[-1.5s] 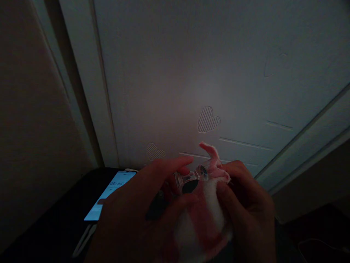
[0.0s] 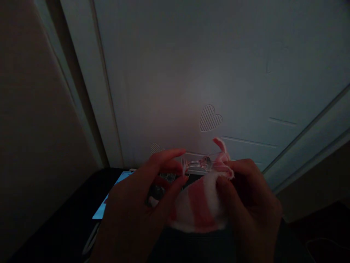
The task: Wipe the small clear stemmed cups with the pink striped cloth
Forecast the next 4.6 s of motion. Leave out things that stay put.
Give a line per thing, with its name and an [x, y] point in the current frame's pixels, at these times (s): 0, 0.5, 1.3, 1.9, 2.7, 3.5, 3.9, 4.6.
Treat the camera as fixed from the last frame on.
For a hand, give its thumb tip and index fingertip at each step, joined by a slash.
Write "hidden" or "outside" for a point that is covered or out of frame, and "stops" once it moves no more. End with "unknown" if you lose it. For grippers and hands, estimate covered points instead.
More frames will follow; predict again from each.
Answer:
small clear stemmed cup: [206, 164] [204, 162] [200, 169] [200, 168] [207, 170] [206, 170] [202, 166] [204, 167]
pink and white striped cloth: [202, 196] [201, 201] [202, 199] [203, 199] [206, 206] [206, 204] [204, 202] [203, 206]
left hand: [182, 175]/[184, 156] [178, 168]/[181, 159] [192, 172]/[194, 173] [182, 174]/[193, 169] [186, 185]/[197, 170] [193, 182]/[183, 186] [187, 174]/[185, 166] [194, 181]/[186, 159]
right hand: [220, 178]/[219, 172] [219, 179]/[217, 171] [221, 179]/[216, 175] [220, 180]/[215, 173] [228, 177]/[221, 169] [227, 180]/[221, 172] [222, 180]/[217, 171] [222, 181]/[218, 172]

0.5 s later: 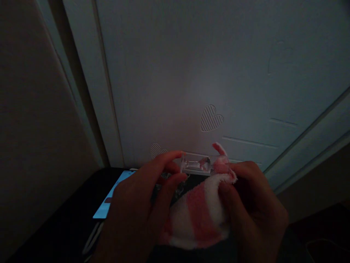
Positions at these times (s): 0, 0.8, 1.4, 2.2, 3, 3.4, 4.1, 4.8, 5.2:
small clear stemmed cup: [205, 164] [202, 172] [201, 171] [208, 173] [207, 173] [203, 168] [205, 170] [206, 169] [208, 173]
pink and white striped cloth: [202, 205] [203, 203] [204, 203] [207, 210] [208, 207] [205, 205] [204, 209] [204, 210] [205, 215]
left hand: [180, 170]/[182, 161] [193, 175]/[195, 175] [183, 176]/[194, 172] [187, 188]/[198, 172] [194, 185]/[184, 189] [189, 177]/[186, 169] [195, 184]/[188, 161] [188, 184]/[193, 157] [200, 193]/[187, 180]
right hand: [220, 181]/[218, 174] [222, 182]/[218, 178] [221, 183]/[217, 176] [229, 180]/[222, 172] [228, 183]/[223, 175] [224, 182]/[219, 174] [224, 184]/[220, 175] [221, 187]/[218, 176] [227, 185]/[223, 177]

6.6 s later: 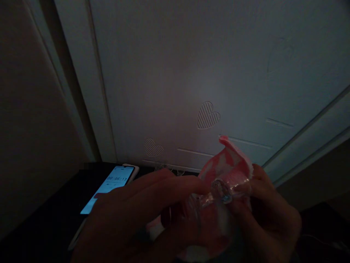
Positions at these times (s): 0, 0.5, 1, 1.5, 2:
small clear stemmed cup: [220, 192] [217, 190] [209, 182] [203, 179] [202, 174]
pink and white striped cloth: [213, 209] [211, 209] [206, 222] [206, 213] [204, 210]
left hand: [194, 209]/[204, 198] [198, 206]/[200, 186] [186, 198]/[191, 175] [185, 188]/[193, 169] [186, 184]/[194, 168]
right hand: [224, 200]/[228, 194] [220, 201]/[225, 194] [218, 194]/[215, 188] [218, 198]/[216, 189] [213, 186]/[210, 183]

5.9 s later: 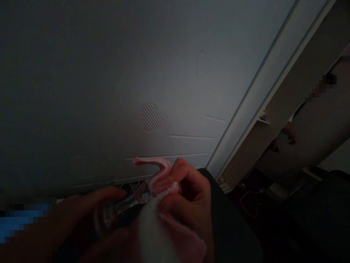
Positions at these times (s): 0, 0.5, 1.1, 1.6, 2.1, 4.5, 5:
small clear stemmed cup: [141, 195] [130, 193] [141, 189] [136, 194] [135, 195] [108, 205] [130, 195]
pink and white striped cloth: [159, 223] [140, 228] [140, 243] [132, 252] [128, 256] outside [120, 250]
right hand: [146, 203]/[166, 200] [143, 212]/[160, 185] [151, 203]/[159, 194] [148, 208]/[153, 199] [148, 203]/[149, 200] [129, 225]/[122, 212] [147, 200]/[140, 199]

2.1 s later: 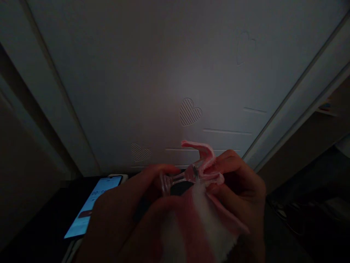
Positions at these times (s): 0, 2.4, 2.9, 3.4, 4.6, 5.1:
small clear stemmed cup: [192, 174] [183, 176] [190, 172] [191, 173] [186, 171] [187, 168]
pink and white striped cloth: [197, 216] [186, 213] [190, 210] [192, 214] [189, 211] [191, 214]
right hand: [203, 182]/[208, 179] [197, 194]/[197, 182] [202, 180]/[201, 177] [203, 181]/[203, 175] [198, 182]/[201, 175] [202, 178]/[202, 177]

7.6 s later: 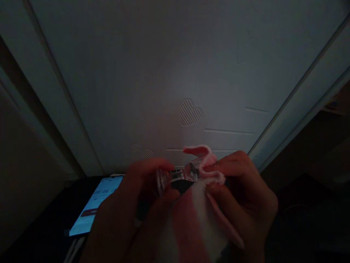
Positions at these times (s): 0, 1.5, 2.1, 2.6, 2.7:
pink and white striped cloth: [196, 215] [196, 216] [196, 214] [190, 206] [190, 208]
left hand: [173, 184]/[171, 172] [179, 191]/[173, 187] [178, 187]/[179, 178] [174, 181]/[171, 165] [173, 181]/[172, 166]
right hand: [206, 182]/[207, 180] [211, 177]/[211, 176] stops

